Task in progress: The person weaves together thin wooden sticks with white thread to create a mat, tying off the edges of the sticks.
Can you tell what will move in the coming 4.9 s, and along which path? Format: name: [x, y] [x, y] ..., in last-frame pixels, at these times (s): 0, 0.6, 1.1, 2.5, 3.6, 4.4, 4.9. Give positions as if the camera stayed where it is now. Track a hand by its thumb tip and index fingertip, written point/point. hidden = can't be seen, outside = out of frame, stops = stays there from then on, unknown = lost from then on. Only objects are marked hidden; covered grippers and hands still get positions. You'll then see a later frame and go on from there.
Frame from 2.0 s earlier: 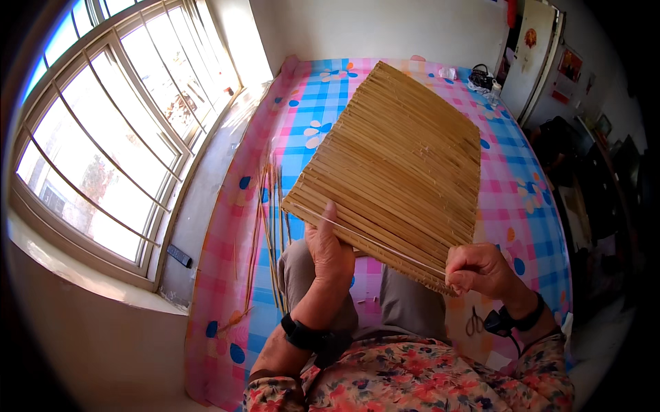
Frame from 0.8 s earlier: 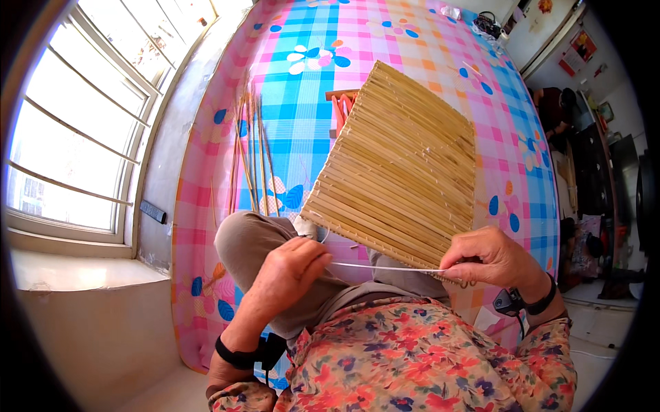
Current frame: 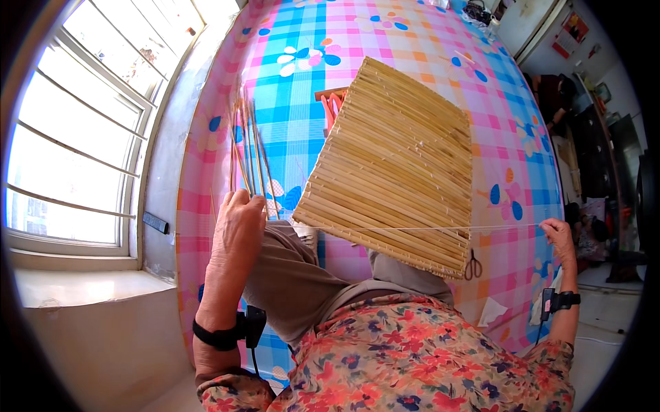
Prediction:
white thread: [418, 229] [424, 212] [438, 217] [372, 212] [358, 213] [392, 179] [397, 179]
left hand: [260, 213]/[260, 205] [276, 195]/[276, 199] [276, 204]/[277, 208] [285, 218]/[293, 218] [288, 223]/[295, 220] [279, 212]/[288, 210] [280, 207]/[289, 208]
right hand: [544, 227]/[541, 230] [565, 214]/[564, 215] [571, 184]/[567, 176] [372, 194]/[362, 192] [340, 195]/[335, 187] [315, 217]/[303, 212] [323, 217]/[315, 215]

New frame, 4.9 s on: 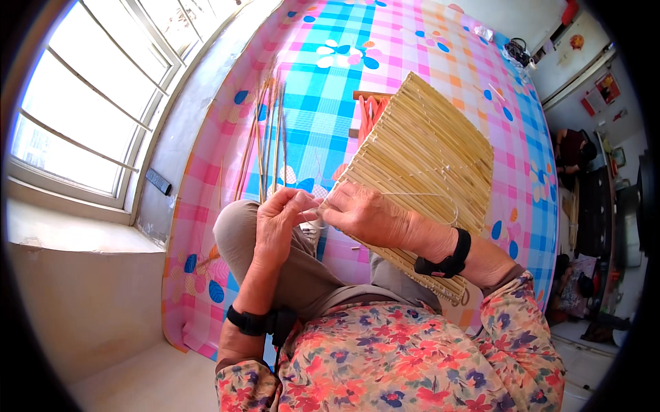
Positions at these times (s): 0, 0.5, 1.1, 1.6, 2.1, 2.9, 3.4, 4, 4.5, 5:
white thread: [421, 194] [435, 195] [425, 194] [365, 215] [394, 195] [434, 214] [438, 200] [434, 199] [432, 199] [394, 176]
left hand: [300, 194]/[308, 197] [298, 193]/[308, 197] [299, 194]/[309, 197] [297, 194]/[307, 198] [290, 200]/[300, 206] [289, 205]/[298, 209] [287, 208]/[296, 213] [307, 210]/[300, 197] [307, 216]/[305, 216] [307, 214]/[307, 218]
right hand: [340, 214]/[333, 210] [365, 205]/[362, 196] [351, 224]/[356, 217] [385, 216]/[386, 211] [494, 186]/[490, 188] [571, 173]/[569, 173] [351, 219]/[352, 209] [354, 212]/[357, 209] [352, 213]/[353, 208] [413, 170]/[416, 171]

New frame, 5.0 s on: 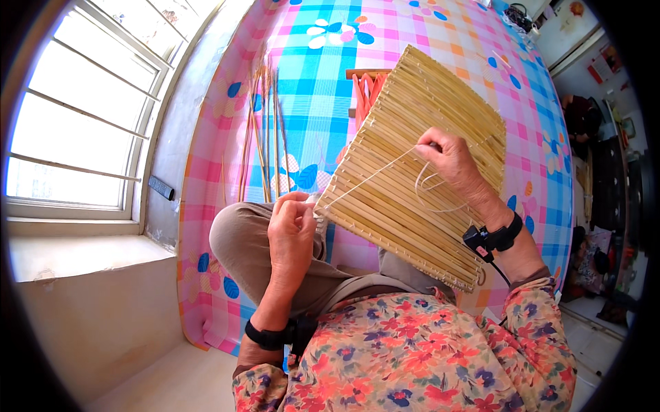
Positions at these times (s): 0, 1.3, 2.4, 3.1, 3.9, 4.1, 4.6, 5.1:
white thread: [397, 160] [402, 156] [407, 157] [407, 160] stops
right hand: [417, 151]/[421, 151] [428, 140]/[430, 144] [438, 140]/[436, 144] [439, 142]/[438, 146] [436, 148]/[437, 151] [436, 147]/[437, 151] [440, 145]/[439, 148] [446, 145]/[445, 149]

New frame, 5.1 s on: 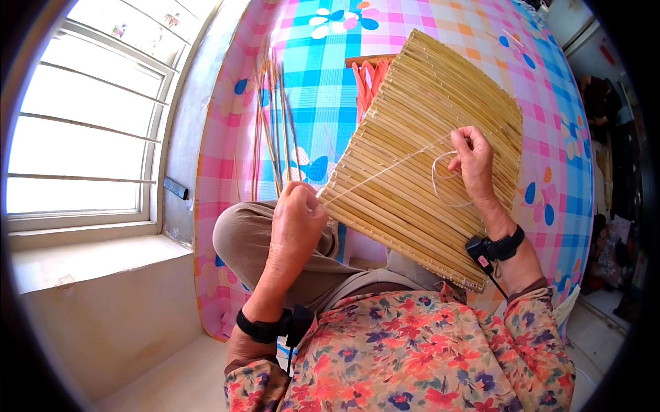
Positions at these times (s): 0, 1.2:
left hand: [316, 206]/[311, 206] [322, 217]/[329, 196]

